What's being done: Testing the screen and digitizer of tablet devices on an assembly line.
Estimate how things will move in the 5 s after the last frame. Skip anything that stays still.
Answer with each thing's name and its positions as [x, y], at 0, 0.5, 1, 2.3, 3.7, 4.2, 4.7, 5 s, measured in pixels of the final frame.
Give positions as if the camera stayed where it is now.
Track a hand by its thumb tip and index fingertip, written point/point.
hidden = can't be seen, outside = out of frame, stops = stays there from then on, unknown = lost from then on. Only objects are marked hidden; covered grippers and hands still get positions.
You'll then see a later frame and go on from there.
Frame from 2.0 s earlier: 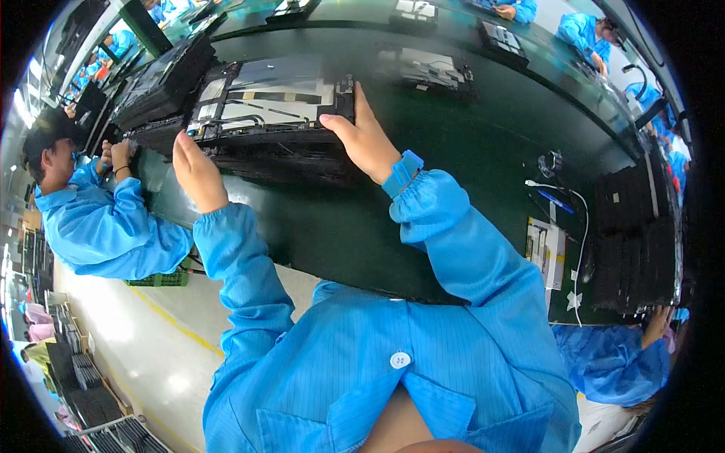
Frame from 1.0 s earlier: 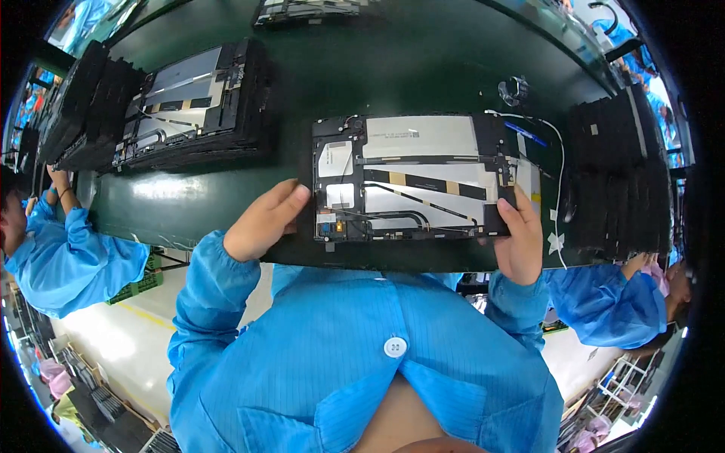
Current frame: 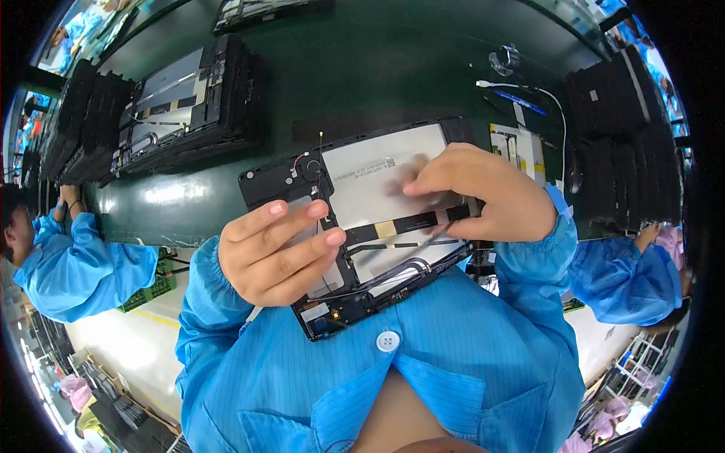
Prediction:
tablet screen assembly: [362, 221] [368, 224] [404, 242] [420, 149] [393, 134] stops
left hand: [314, 248]/[323, 249] [321, 241]/[323, 240] [308, 237]/[310, 215] [443, 192]/[444, 171] [485, 168]/[482, 163] stops
right hand: [446, 227]/[414, 189] [450, 220]/[432, 191] [543, 170]/[531, 162] [537, 174]/[532, 171] [505, 159]/[498, 147] [504, 157]/[498, 150] [494, 165]/[494, 152] [494, 168]/[496, 151]

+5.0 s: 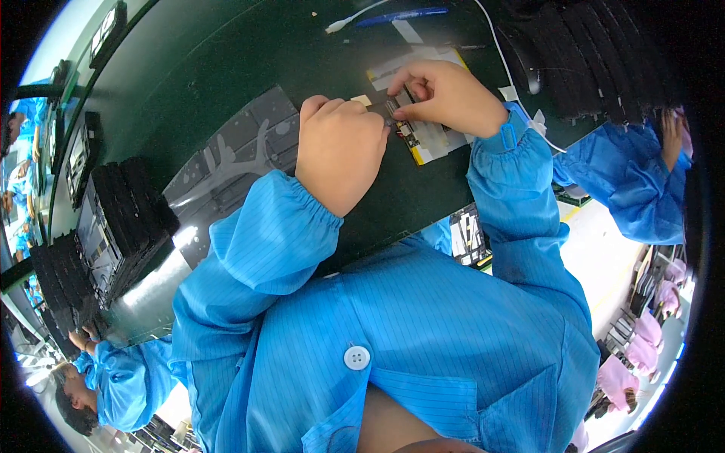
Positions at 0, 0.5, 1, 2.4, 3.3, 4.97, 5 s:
tablet screen assembly: [249, 165] [249, 165] [270, 180] [253, 156] stops
left hand: [382, 130]/[374, 129] [359, 104]/[339, 83] [277, 150]/[237, 116] [370, 121]/[365, 108] [373, 122]/[368, 108] [273, 167]/[247, 111] [240, 186]/[209, 135]
right hand: [401, 118]/[396, 93] [398, 115]/[393, 81] [383, 110]/[373, 87] [404, 93]/[396, 78] [405, 92]/[395, 82] [409, 96]/[408, 76] [417, 89]/[415, 68]

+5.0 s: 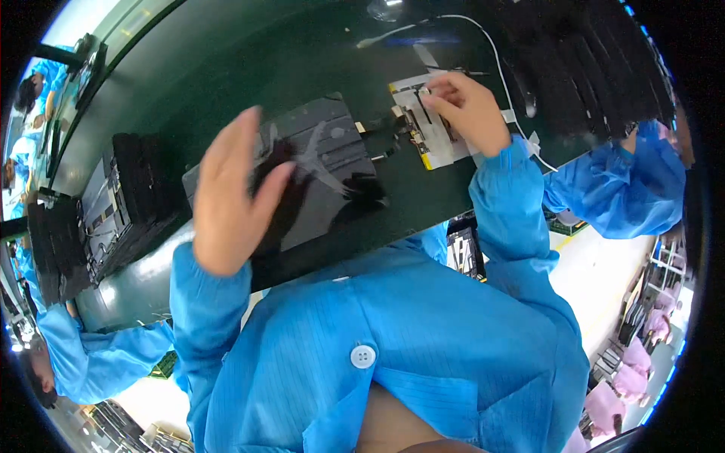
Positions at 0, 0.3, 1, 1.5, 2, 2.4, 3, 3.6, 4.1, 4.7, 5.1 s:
tablet screen assembly: [300, 179] [281, 189] [270, 193] [270, 172] [272, 126] [268, 133] [266, 129] [269, 126] [267, 129] [276, 129] [271, 121]
left hand: [271, 166]/[253, 111] [219, 254]/[188, 231] [172, 264]/[169, 231] [171, 162]/[210, 155] [172, 126]/[209, 122] [172, 130]/[208, 120] [169, 135]/[207, 120] [176, 126]/[201, 118] [175, 116]/[192, 104] [193, 117]/[197, 110] [195, 111]/[200, 107]
right hand: [430, 105]/[429, 87] [435, 90]/[431, 75] [430, 93]/[433, 77] [336, 214]/[339, 141] [306, 232]/[274, 169] [293, 255]/[282, 217] [298, 230]/[283, 202] [314, 246]/[305, 44] [395, 332]/[417, 95] unknown

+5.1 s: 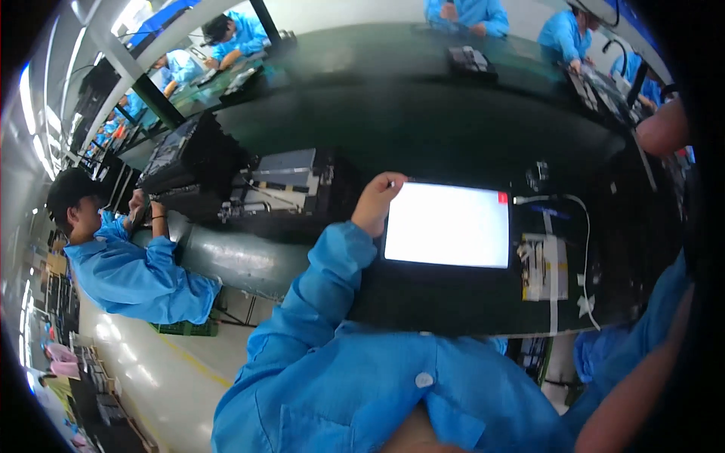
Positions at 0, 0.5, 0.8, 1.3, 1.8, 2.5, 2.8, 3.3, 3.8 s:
left hand: [401, 182]/[405, 182] [406, 205]/[411, 204] [402, 201]/[409, 202] [405, 202]/[410, 201] [406, 202]/[408, 201] [397, 199]/[399, 199] [403, 204]/[405, 203] [404, 200]/[406, 201] [406, 208]/[409, 205]

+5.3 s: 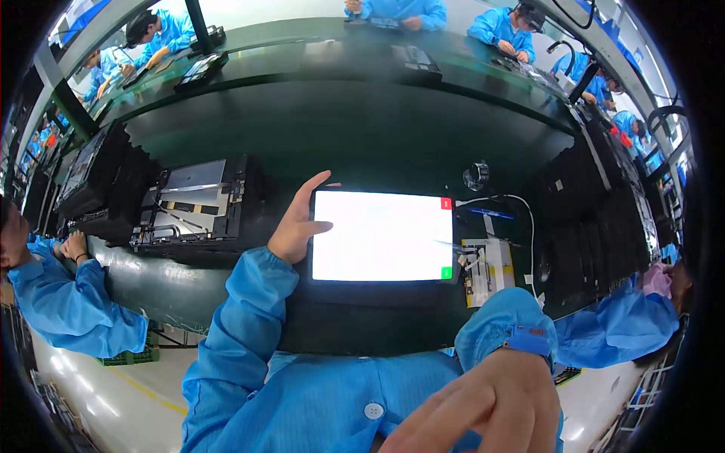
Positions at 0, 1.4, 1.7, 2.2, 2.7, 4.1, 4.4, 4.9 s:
clear protective film: hidden [360, 185] [404, 218] [428, 239] [409, 233] [463, 261] [414, 287] hidden
left hand: [331, 230]/[328, 173] [309, 181]/[335, 182] [305, 179]/[332, 179] [335, 194]/[342, 177] [328, 189]/[340, 173] [303, 181]/[335, 184] [302, 181]/[332, 182] [300, 182]/[328, 182]

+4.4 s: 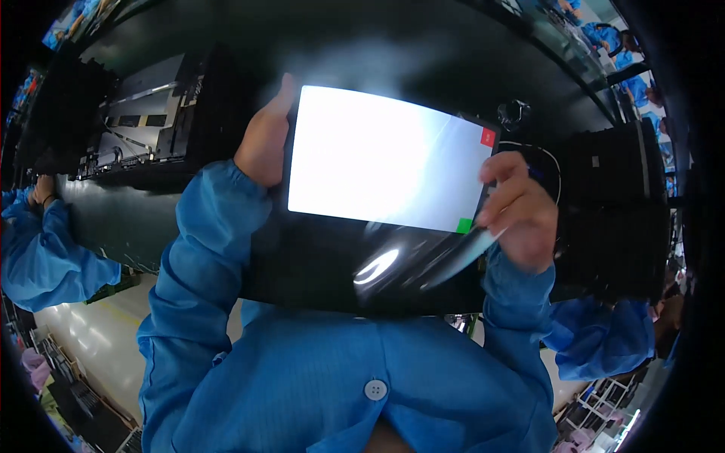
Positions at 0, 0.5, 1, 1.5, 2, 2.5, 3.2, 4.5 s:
tablet screen assembly: [387, 159] [384, 160] [382, 162] [384, 158] [381, 166] [367, 155] [345, 149] [362, 149]
left hand: [287, 78]/[329, 83] [285, 80]/[324, 83] [276, 79]/[322, 82] [289, 80]/[330, 83] [284, 81]/[328, 84] [268, 83]/[310, 87] [252, 80]/[292, 80] [268, 76]/[311, 81]
right hand: [521, 252]/[492, 234] [439, 203]/[433, 170] [459, 216]/[477, 173] [412, 247]/[416, 242] [494, 176]/[501, 168] [484, 185]/[481, 173] [477, 189]/[474, 177] [471, 188]/[470, 171]

